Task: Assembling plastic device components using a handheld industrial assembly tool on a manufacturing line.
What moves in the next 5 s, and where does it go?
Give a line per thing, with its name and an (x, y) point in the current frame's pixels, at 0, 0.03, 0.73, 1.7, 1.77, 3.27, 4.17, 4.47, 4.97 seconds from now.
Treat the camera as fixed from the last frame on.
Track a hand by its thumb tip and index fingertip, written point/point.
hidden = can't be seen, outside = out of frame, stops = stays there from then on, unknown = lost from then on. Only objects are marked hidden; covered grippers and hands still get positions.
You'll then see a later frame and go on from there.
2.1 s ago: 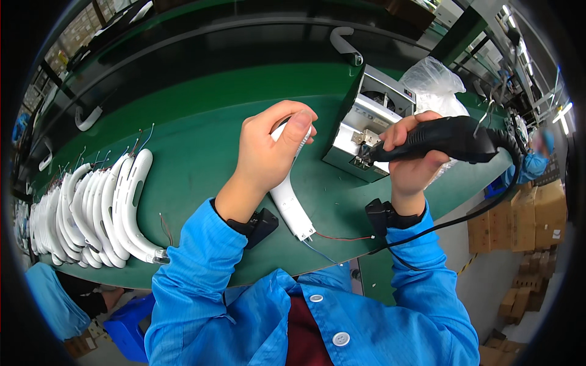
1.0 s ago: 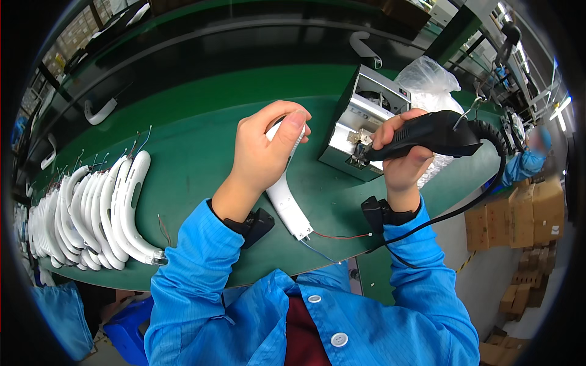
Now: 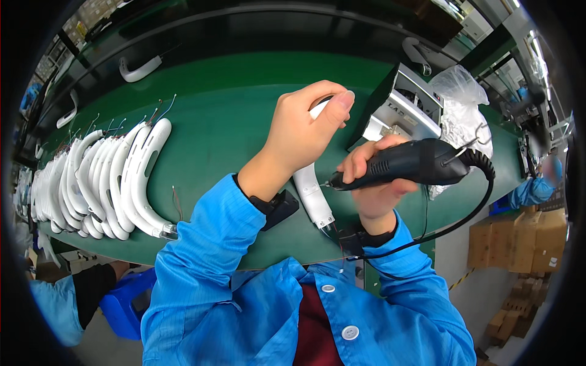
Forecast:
black electric screwdriver: (403, 164) (401, 163) (383, 153) (453, 125) (452, 119) (461, 129) (389, 167) (368, 163) (426, 185)
curved white plastic housing: (306, 178) (304, 179) (308, 176) hidden hidden hidden (299, 181) (294, 180) (280, 167)
right hand: (417, 195)/(377, 139) (415, 194)/(374, 139) (391, 178)/(351, 141) (458, 144)/(430, 110) (454, 136)/(425, 106) (471, 153)/(441, 113) (404, 200)/(362, 142) (370, 198)/(335, 148) (438, 229)/(398, 154)

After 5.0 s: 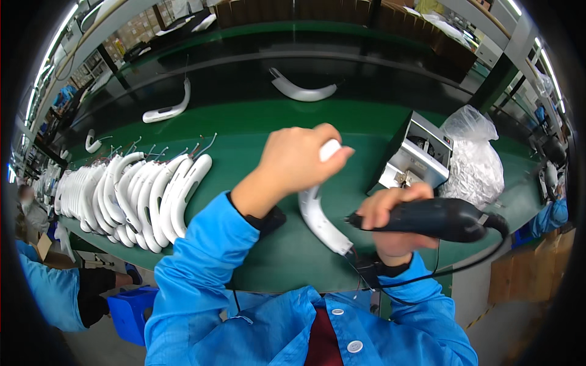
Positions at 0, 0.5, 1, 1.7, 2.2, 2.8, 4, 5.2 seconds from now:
black electric screwdriver: (426, 219) (419, 210) (424, 204) (428, 193) (423, 196) (420, 189) (418, 177) (470, 169)
curved white plastic housing: (309, 201) (385, 69) (407, 72) (407, 72) (407, 72) (407, 72) hidden hidden
curved white plastic housing: (300, 93) (300, 93) (312, 94) (255, 219) (255, 219) (255, 219) (255, 219) (337, 222)
curved white plastic housing: (177, 109) (177, 109) (177, 109) (177, 109) (227, 98) (196, 108) (79, 188) hidden
left hand: (344, 153)/(332, 141) (372, 108)/(368, 93) (326, 99)/(332, 89) (232, 171)/(237, 158) (209, 117)/(210, 101) (175, 126)/(188, 128) (78, 200)/(73, 200) (352, 178)/(358, 155)
right hand: (436, 255)/(403, 195) (419, 233)/(401, 190) (420, 222)/(408, 183) (430, 212)/(419, 172) (424, 214)/(415, 177) (424, 206)/(412, 172) (412, 189)/(413, 159) (483, 191)/(452, 147)

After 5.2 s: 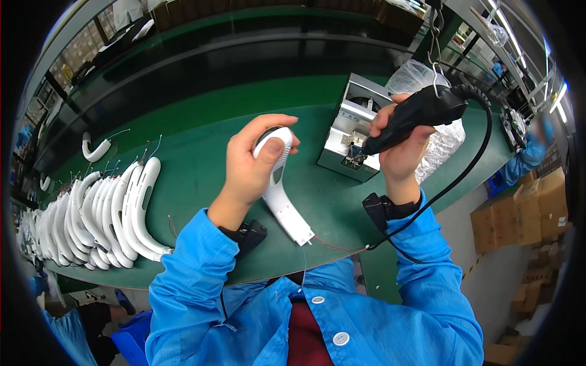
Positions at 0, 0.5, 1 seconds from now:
black electric screwdriver: (417, 114) (389, 103) (353, 162)
left hand: (281, 142)/(292, 121) (284, 143)/(292, 126) (298, 138)/(300, 125)
right hand: (436, 133)/(393, 97) (404, 108)/(368, 98) (383, 184)/(323, 148)

